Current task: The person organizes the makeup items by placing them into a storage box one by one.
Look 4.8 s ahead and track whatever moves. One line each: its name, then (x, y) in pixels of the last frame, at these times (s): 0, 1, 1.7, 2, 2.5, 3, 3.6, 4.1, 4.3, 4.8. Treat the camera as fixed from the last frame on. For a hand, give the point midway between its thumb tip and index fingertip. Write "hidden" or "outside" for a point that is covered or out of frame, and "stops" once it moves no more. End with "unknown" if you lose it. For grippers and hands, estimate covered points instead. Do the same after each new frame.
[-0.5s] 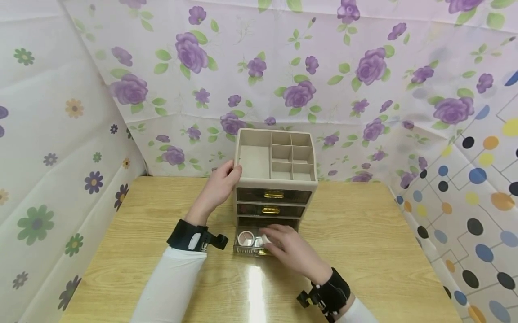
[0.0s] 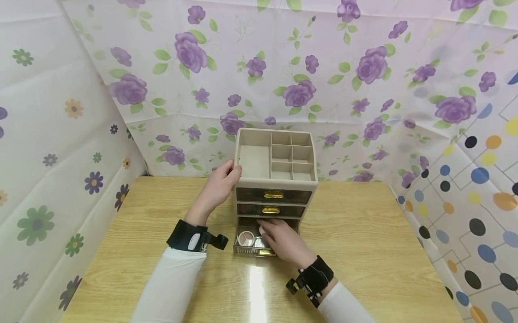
translucent dark drawer with gold handle: (265, 246) (265, 246) (265, 246) (265, 246) (265, 246) (267, 240) (268, 224) stops
right hand: (256, 225) (254, 228) (258, 226) (259, 246) (256, 255) (256, 246) (259, 227) (258, 222) stops

